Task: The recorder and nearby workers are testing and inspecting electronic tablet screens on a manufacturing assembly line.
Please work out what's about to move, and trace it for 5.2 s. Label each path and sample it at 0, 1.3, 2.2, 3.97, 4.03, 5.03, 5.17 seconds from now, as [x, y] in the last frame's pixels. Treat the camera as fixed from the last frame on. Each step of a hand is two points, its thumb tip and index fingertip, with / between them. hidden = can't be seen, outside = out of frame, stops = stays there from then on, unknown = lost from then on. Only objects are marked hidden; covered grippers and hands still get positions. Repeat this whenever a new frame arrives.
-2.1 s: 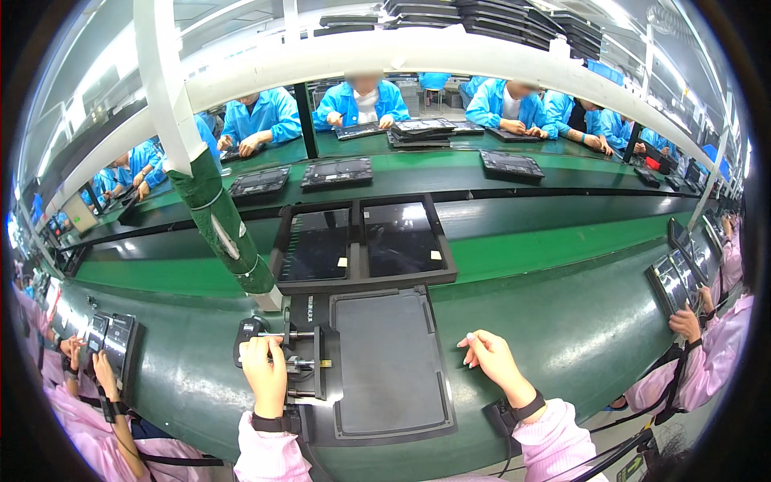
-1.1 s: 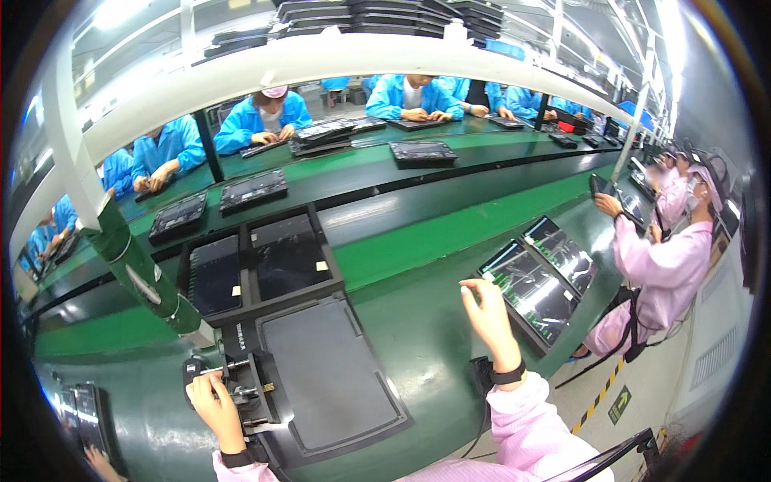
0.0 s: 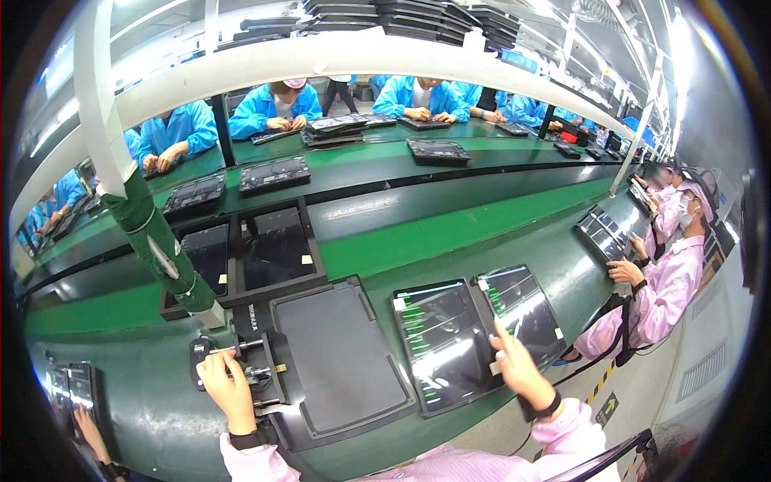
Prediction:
tablet with green test list: [443, 343] [429, 320] [388, 331] [329, 358] [329, 358] [336, 358] [336, 358]
black foam pad: [482, 337] hidden [459, 340] stops
toggle clamp with red handle: [231, 369] [208, 371] [208, 371] [219, 366] [219, 365] [254, 367] [251, 367]
left hand: [226, 358]/[230, 357] [365, 413]/[364, 412] [395, 386]/[394, 383] [223, 363]/[208, 349] [225, 363]/[208, 349] [247, 372]/[231, 352] [227, 366]/[216, 351]
right hand: [495, 359]/[502, 322] [499, 347]/[463, 330] [446, 352]/[412, 337] [399, 415]/[404, 336] [399, 414]/[402, 337] [393, 407]/[398, 340] [392, 414]/[399, 345]

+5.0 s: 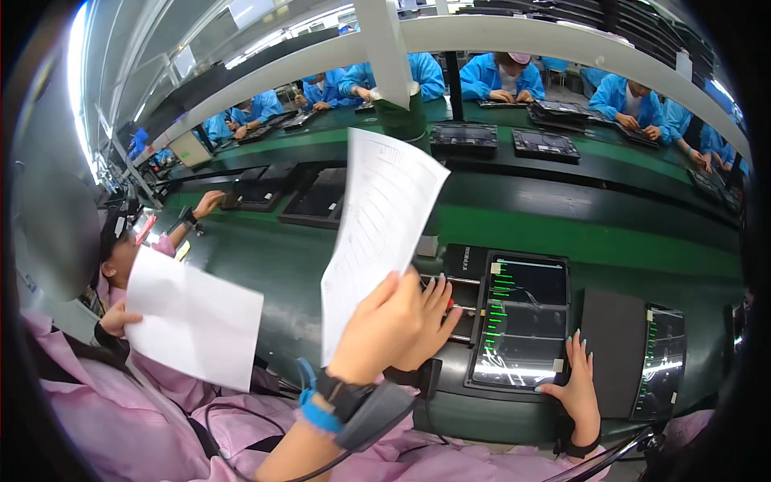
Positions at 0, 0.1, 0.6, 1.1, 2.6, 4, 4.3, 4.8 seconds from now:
toggle clamp with red handle: [449, 304] [446, 303] [446, 303] [446, 303] [446, 303] [446, 303] [446, 303] [405, 291]
left hand: [439, 306]/[433, 283] [422, 294]/[417, 277] [412, 290]/[404, 272] [405, 288]/[393, 269] [410, 292]/[398, 271] [408, 294]/[389, 271] [416, 293]/[411, 272] [402, 282]/[400, 263]
right hand: [539, 391]/[578, 331] [538, 396]/[580, 336] [618, 280]/[600, 269] [632, 286]/[611, 288] [624, 283]/[606, 288] [611, 287]/[598, 293] [588, 299]/[582, 294] [572, 309]/[581, 289]

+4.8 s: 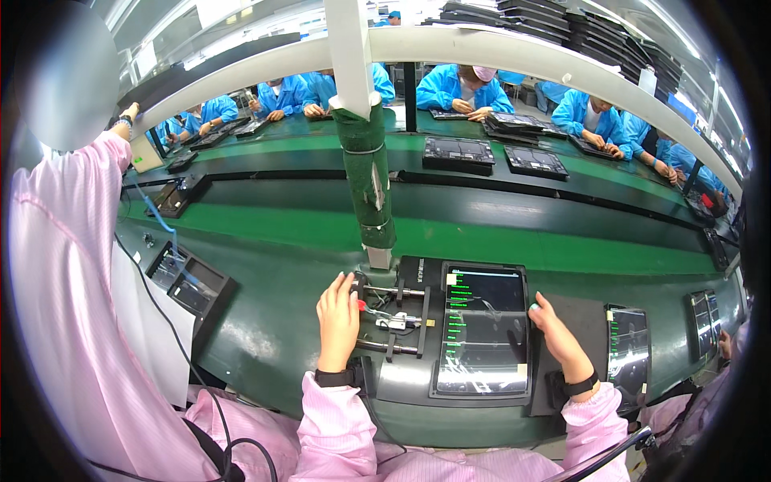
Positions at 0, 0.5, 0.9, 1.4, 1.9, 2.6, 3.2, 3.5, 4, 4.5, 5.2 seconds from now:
tablet with green test list: [484, 330] [482, 332] [485, 328] [486, 324] [562, 328] [561, 347] [585, 337] [580, 349] [567, 364] stops
left hand: [356, 295]/[354, 277] [360, 297]/[361, 286] [359, 295]/[362, 286] [356, 292]/[358, 289] [363, 294]/[365, 293] [359, 300]/[364, 299] [353, 302]/[360, 302] [355, 302]/[361, 303] [365, 299]/[368, 301] stops
right hand: [531, 315]/[537, 295] [552, 316]/[535, 306] [546, 305]/[532, 291] [527, 321]/[512, 312] [559, 326]/[547, 318] [609, 356]/[606, 334] [617, 371]/[624, 345] [624, 345]/[616, 344] [671, 352]/[667, 349] [676, 351]/[663, 358] [646, 354]/[641, 356]

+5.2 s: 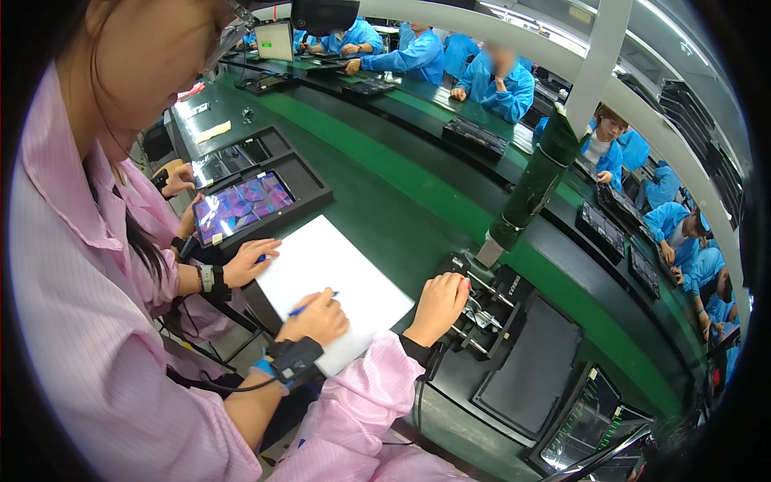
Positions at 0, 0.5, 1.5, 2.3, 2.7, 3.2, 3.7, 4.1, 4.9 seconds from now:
tablet with green test list: [624, 436] [608, 461] [589, 384] [577, 375] [560, 382] [543, 363] [556, 365] [543, 366] [535, 363]
left hand: [464, 283]/[463, 284] [462, 296]/[465, 293] [518, 410]/[507, 412] [507, 358]/[499, 363] [477, 289]/[470, 274] [480, 299]/[471, 278] stops
right hand: [620, 461]/[614, 461] [609, 445]/[618, 438] [616, 420]/[597, 399] [584, 424]/[598, 403] [592, 392]/[579, 390] [589, 372]/[573, 368] [609, 372]/[586, 364] [596, 373]/[581, 369] [546, 405]/[561, 388]

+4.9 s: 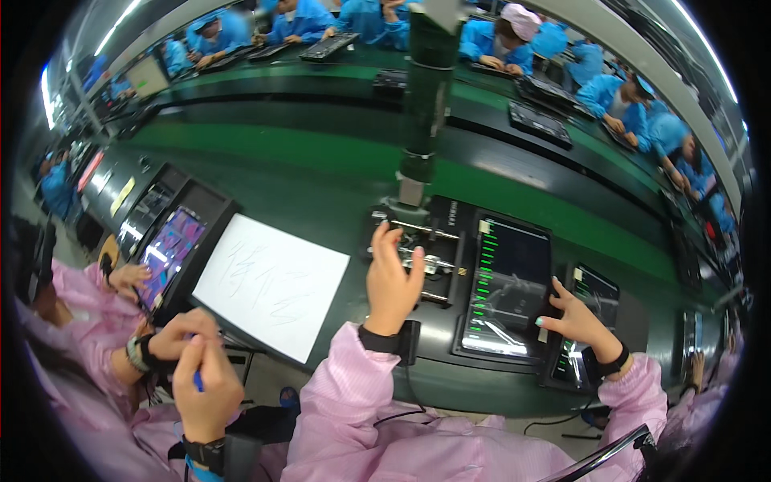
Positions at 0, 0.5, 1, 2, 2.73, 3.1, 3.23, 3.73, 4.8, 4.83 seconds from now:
toggle clamp with red handle: [393, 245] [390, 242] [388, 242] [434, 261] [434, 261] [439, 259] [440, 258] [411, 238] stops
left hand: [419, 251]/[398, 232] [406, 253]/[384, 231] [401, 272]/[374, 231] [412, 248]/[415, 247] [402, 247]/[391, 220] [433, 266]/[444, 246] [436, 266]/[445, 255] [378, 224]/[380, 211] [382, 238]/[368, 220] [384, 240]/[366, 218]
right hand: [539, 326]/[550, 299] [521, 368]/[553, 301] [516, 369]/[550, 304] unknown

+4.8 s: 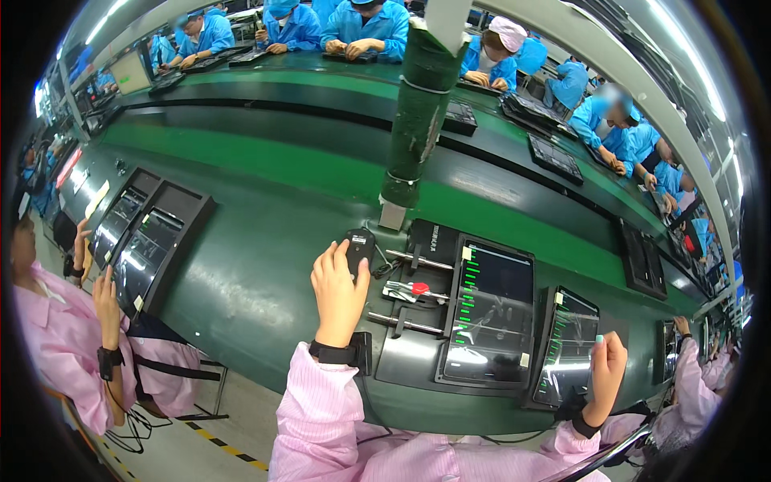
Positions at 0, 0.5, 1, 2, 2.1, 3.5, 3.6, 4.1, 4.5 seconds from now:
left hand: [363, 264]/[345, 241] [381, 270]/[373, 240] [419, 301]/[429, 289] [422, 293]/[427, 284] [422, 291]/[427, 284] [423, 297]/[430, 284] [417, 290]/[422, 282] [409, 280]/[411, 271] [410, 281]/[413, 271]
right hand: [596, 337]/[592, 352] [593, 359]/[585, 374] [438, 385]/[443, 364] [444, 359]/[444, 346] [444, 360]/[444, 346] [472, 370]/[466, 366] [472, 369]/[469, 365] [438, 358]/[455, 338] [439, 349]/[456, 340]

